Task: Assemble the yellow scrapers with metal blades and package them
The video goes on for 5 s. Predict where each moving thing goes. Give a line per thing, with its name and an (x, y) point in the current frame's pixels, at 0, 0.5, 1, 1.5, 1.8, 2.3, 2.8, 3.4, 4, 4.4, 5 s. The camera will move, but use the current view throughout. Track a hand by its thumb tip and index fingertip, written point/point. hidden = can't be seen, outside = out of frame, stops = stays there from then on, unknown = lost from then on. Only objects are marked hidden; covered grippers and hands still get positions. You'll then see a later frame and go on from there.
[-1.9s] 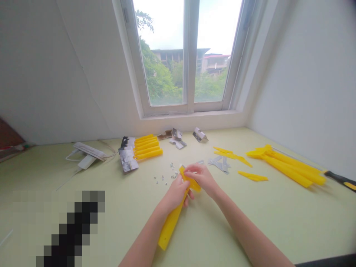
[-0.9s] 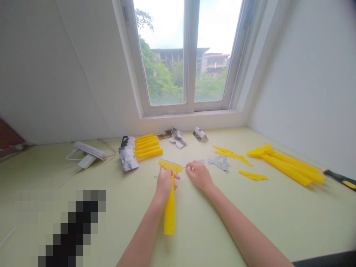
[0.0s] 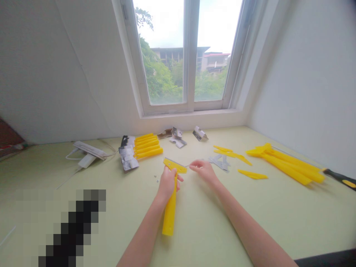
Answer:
yellow scraper with metal blade: (172, 194) (174, 196) (174, 196) (176, 196) (176, 196) (187, 167) (189, 168) (188, 168) (175, 161) (165, 180) (163, 177)
left hand: (176, 169)/(176, 169) (179, 170)/(179, 169) (180, 170)/(179, 169) (182, 171)/(182, 170) (183, 171)/(184, 170) (189, 181)/(195, 167) (184, 185)/(196, 169) (184, 185)/(195, 166) (175, 176)/(182, 160) (169, 165)/(163, 152) (169, 165)/(165, 151)
right hand: (191, 167)/(189, 167) (185, 171)/(183, 172) (185, 170)/(184, 168) (187, 170)/(185, 172) (188, 170)/(187, 173) (195, 167)/(193, 168) (195, 167)/(193, 168) (196, 167)/(194, 167) (195, 157)/(185, 160) (180, 176)/(176, 175) (177, 176)/(174, 178)

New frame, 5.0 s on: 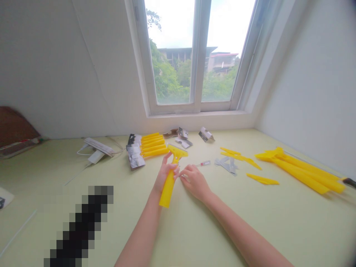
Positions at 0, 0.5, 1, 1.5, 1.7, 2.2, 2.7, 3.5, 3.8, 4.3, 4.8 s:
yellow scraper with metal blade: (170, 177) (175, 179) (184, 187) (185, 188) (185, 188) (177, 182) (177, 182) (179, 184) stops
small clear-handled screwdriver: (202, 164) (202, 164) hidden hidden hidden (200, 165) (206, 160) (205, 162) (205, 163) (207, 163) (208, 161)
small metal screw: (180, 176) (198, 160) (196, 161) (196, 163) (196, 163) hidden hidden hidden hidden hidden hidden
left hand: (176, 165)/(172, 151) (182, 168)/(178, 154) (193, 180)/(193, 164) (194, 181)/(193, 165) (194, 182)/(194, 165) (185, 171)/(180, 158) (184, 171)/(179, 158) (186, 173)/(182, 160) (186, 174)/(183, 161) stops
right hand: (183, 177)/(180, 178) (200, 161)/(199, 162) (200, 162)/(197, 163) (200, 164)/(196, 164) (200, 163)/(198, 166) (204, 165)/(200, 164) (210, 162)/(206, 161) (208, 164)/(203, 164) (208, 165)/(203, 164) (209, 161)/(210, 165) (209, 161)/(211, 162)

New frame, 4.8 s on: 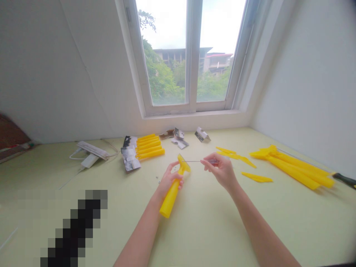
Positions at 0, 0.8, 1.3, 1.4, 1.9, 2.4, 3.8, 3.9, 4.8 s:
right hand: (204, 162)/(205, 162) (204, 161)/(203, 161) (203, 161)/(207, 164) (204, 161)/(208, 165) (208, 157)/(206, 159) (211, 157)/(204, 154) (206, 159)/(203, 160) (205, 160)/(201, 155) (205, 161)/(206, 163)

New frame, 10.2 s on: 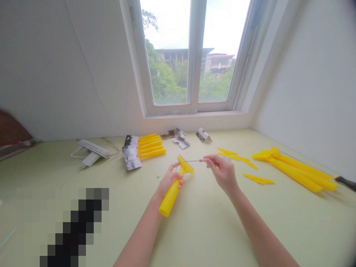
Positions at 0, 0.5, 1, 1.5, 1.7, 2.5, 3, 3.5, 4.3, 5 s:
yellow scraper with metal blade: (175, 185) (175, 186) (175, 185) (175, 185) (175, 185) (171, 181) (168, 180) (169, 181) (174, 185) (173, 183)
small clear-handled screwdriver: (201, 160) (202, 160) (201, 161) (201, 161) (201, 161) (201, 169) (183, 164) stops
small metal screw: hidden hidden hidden hidden hidden hidden hidden (184, 174) (192, 163) hidden
left hand: (182, 176)/(180, 163) (182, 177)/(181, 164) (182, 176)/(181, 164) (183, 176)/(181, 164) (182, 176)/(180, 163) (178, 169)/(173, 157) (174, 168)/(168, 154) (175, 168)/(169, 155) (183, 174)/(180, 158) (181, 171)/(176, 156)
right hand: (207, 160)/(205, 159) (209, 157)/(207, 161) (205, 162)/(204, 161) (206, 161)/(204, 160) (206, 161)/(204, 161) (204, 169)/(203, 168) (183, 174)/(182, 178) (186, 175)/(185, 178) (196, 165)/(192, 166) (198, 163)/(196, 162)

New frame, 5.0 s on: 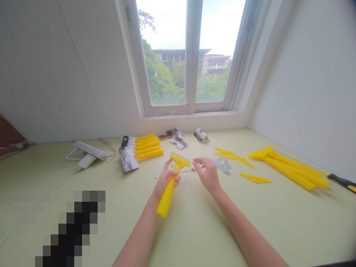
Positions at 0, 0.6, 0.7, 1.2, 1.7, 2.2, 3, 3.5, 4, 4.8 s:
small clear-handled screwdriver: (192, 170) (206, 162) (206, 161) (201, 159) stops
left hand: (178, 172)/(174, 157) (173, 169)/(166, 157) (173, 169)/(166, 157) (174, 170)/(167, 158) (175, 170)/(169, 158) (176, 170)/(170, 157) (178, 173)/(173, 158) stops
right hand: (196, 163)/(193, 162) (211, 163)/(208, 162) (211, 162)/(208, 161) (203, 159)/(202, 161) (204, 159)/(204, 157) (203, 160)/(202, 158) (204, 160)/(203, 158) (204, 161)/(204, 160) (206, 159)/(206, 159) (204, 161)/(204, 160)

